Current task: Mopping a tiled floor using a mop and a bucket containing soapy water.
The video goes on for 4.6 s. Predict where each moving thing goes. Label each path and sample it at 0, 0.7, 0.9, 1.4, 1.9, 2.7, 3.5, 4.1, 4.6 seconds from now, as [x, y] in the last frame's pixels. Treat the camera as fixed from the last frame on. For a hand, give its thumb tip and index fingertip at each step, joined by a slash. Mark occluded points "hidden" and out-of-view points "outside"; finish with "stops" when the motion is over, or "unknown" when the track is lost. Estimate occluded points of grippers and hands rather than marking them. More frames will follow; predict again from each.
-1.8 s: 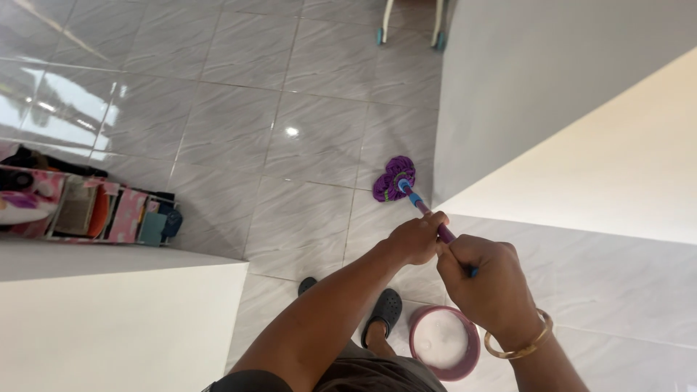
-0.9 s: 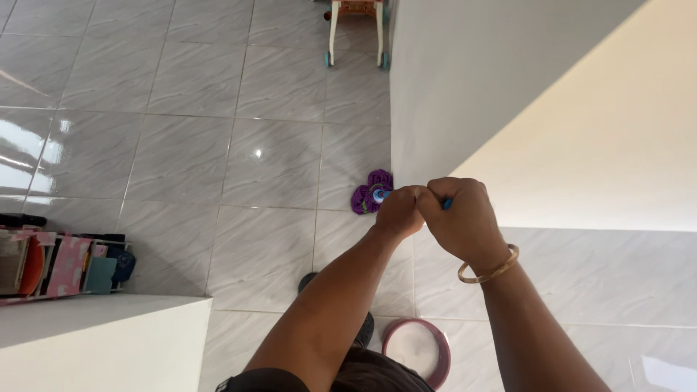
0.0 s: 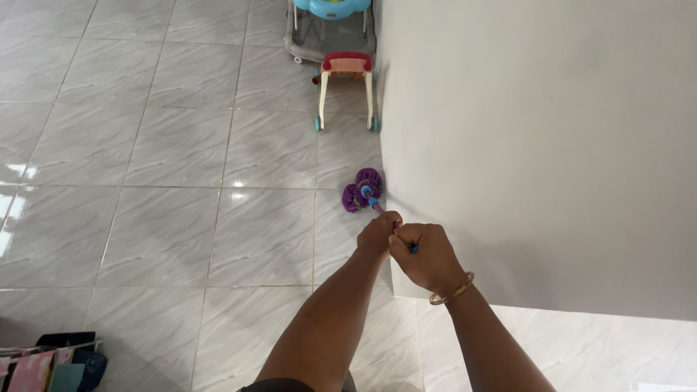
purple mop with purple and blue handle: [371, 200] [396, 255] [401, 305] outside outside outside [409, 277] [364, 170] [364, 179]
left hand: [397, 231]/[397, 230] [425, 285]/[419, 273] [446, 306]/[434, 302] [456, 364]/[449, 323] outside [488, 391]/[496, 349] [470, 330]/[449, 336] [404, 227]/[401, 220] [430, 208]/[416, 219]
right hand: [393, 240]/[412, 258] [431, 305]/[448, 326] [464, 341]/[477, 364] outside outside [508, 384]/[514, 384] outside/[473, 354] [404, 243]/[402, 231] [428, 230]/[432, 227]

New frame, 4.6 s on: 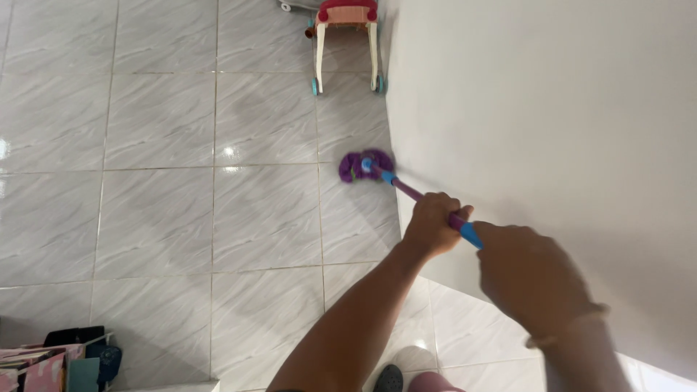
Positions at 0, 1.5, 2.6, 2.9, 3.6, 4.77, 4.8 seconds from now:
purple mop with purple and blue handle: [389, 177] outside outside outside outside outside outside
left hand: [472, 211]/[454, 223] outside/[520, 390] outside outside outside outside outside
right hand: [486, 255]/[489, 248] outside outside outside outside outside outside

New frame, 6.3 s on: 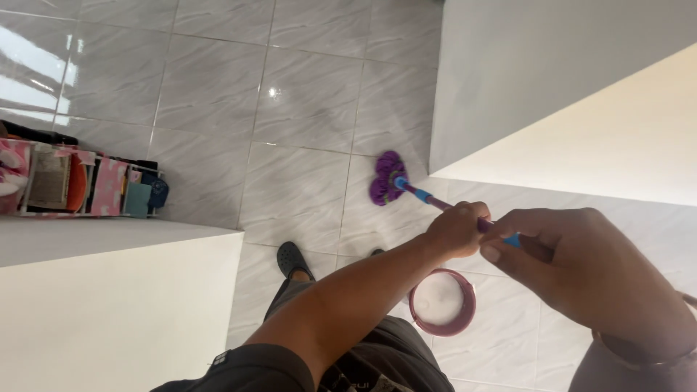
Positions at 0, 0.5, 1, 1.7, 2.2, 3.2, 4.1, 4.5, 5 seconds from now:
purple mop with purple and blue handle: [421, 195] [349, 190] [171, 200] [244, 206] [420, 233] [205, 222] [298, 215] [397, 227] [343, 255]
left hand: [494, 234]/[484, 223] [419, 218]/[411, 219] [263, 206]/[260, 204] [329, 216]/[326, 214] [500, 259]/[482, 254] [282, 218]/[279, 223] [379, 216]/[375, 214] [476, 234]/[471, 235] [392, 223]/[388, 220]
right hand: [485, 246]/[494, 256] [391, 211]/[397, 222] [215, 201]/[233, 217] [315, 220]/[332, 235] [530, 265]/[532, 273] [223, 237]/[239, 246] [332, 220]/[359, 236] [425, 237]/[444, 244] [295, 215]/[317, 222]

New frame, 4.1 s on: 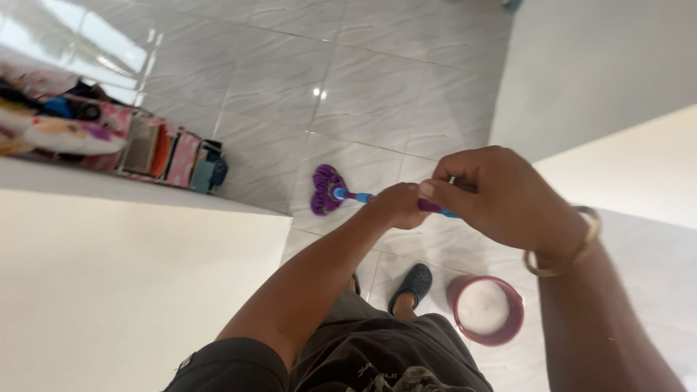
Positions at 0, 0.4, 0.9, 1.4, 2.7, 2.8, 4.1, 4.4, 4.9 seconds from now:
purple mop with purple and blue handle: [362, 197] [460, 213] [412, 234] [255, 183] [381, 104] [397, 108] [441, 165] [369, 177] [409, 121]
left hand: [432, 207]/[426, 206] [532, 229]/[524, 232] [450, 211]/[444, 210] [315, 188]/[316, 191] [429, 173]/[435, 162] [440, 179]/[445, 170] [459, 173]/[445, 179] [464, 168]/[473, 162] [439, 175]/[440, 156]
right hand: [421, 188]/[443, 208] [519, 204]/[533, 215] [399, 174]/[412, 187] [259, 161]/[275, 175] [403, 150]/[417, 161] [417, 155]/[430, 167] [434, 74]/[445, 89] [425, 115]/[445, 122] [422, 166]/[439, 163]

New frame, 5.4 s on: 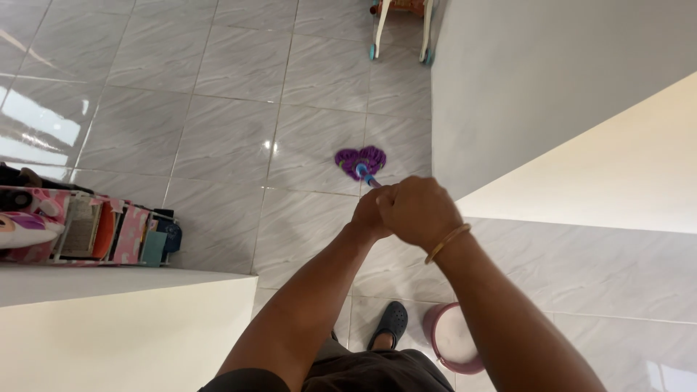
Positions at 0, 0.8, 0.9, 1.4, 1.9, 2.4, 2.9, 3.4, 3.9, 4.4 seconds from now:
purple mop with purple and blue handle: [368, 177] [359, 315] [359, 311] [353, 183] [327, 207] [361, 224] [299, 231] [299, 166] [260, 211] [250, 240]
left hand: [406, 208]/[404, 199] [397, 233]/[390, 229] [397, 229]/[395, 219] [382, 212]/[377, 206] [380, 209]/[363, 186] [372, 214]/[366, 231] [366, 183]/[360, 178] [344, 202]/[336, 201] [326, 157]/[315, 165] [306, 166]/[305, 185]
right hand: [383, 198]/[401, 203] [351, 224]/[370, 227] [351, 228]/[374, 231] [344, 243]/[352, 239] [336, 203]/[346, 202] [332, 171]/[348, 186] [288, 214]/[316, 210] [300, 231]/[308, 225] [249, 130]/[270, 141] [225, 135]/[258, 147]

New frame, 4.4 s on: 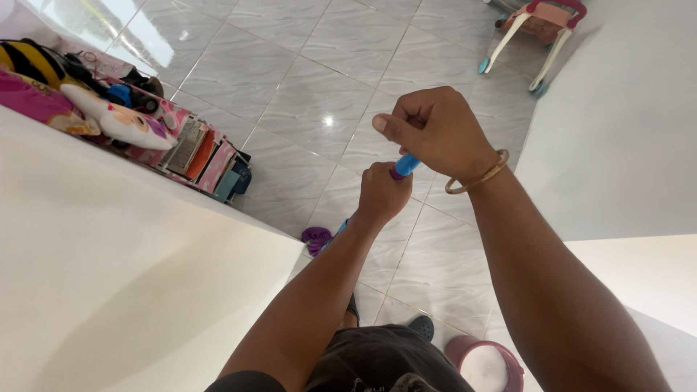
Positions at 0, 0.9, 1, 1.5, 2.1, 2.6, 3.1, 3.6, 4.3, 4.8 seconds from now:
purple mop with purple and blue handle: [343, 226] [358, 108] [357, 110] [331, 171] [326, 149] [328, 106] [304, 135] [256, 170] [324, 244] [471, 260]
left hand: [409, 169]/[400, 187] [404, 149]/[394, 152] [409, 139]/[405, 134] [412, 138]/[406, 150] [396, 124]/[393, 136] [368, 149]/[362, 149] [362, 114]/[361, 123] [315, 141]/[318, 147] [400, 227]/[390, 235] [534, 270]/[520, 269]
right hand: [377, 123]/[400, 144] [368, 149]/[379, 152] [377, 117]/[384, 122] [399, 70]/[412, 91] [363, 107]/[384, 118] [340, 148]/[352, 152] [336, 76]/[350, 85] [291, 132]/[301, 134] [386, 224]/[406, 247] [560, 276]/[587, 311]

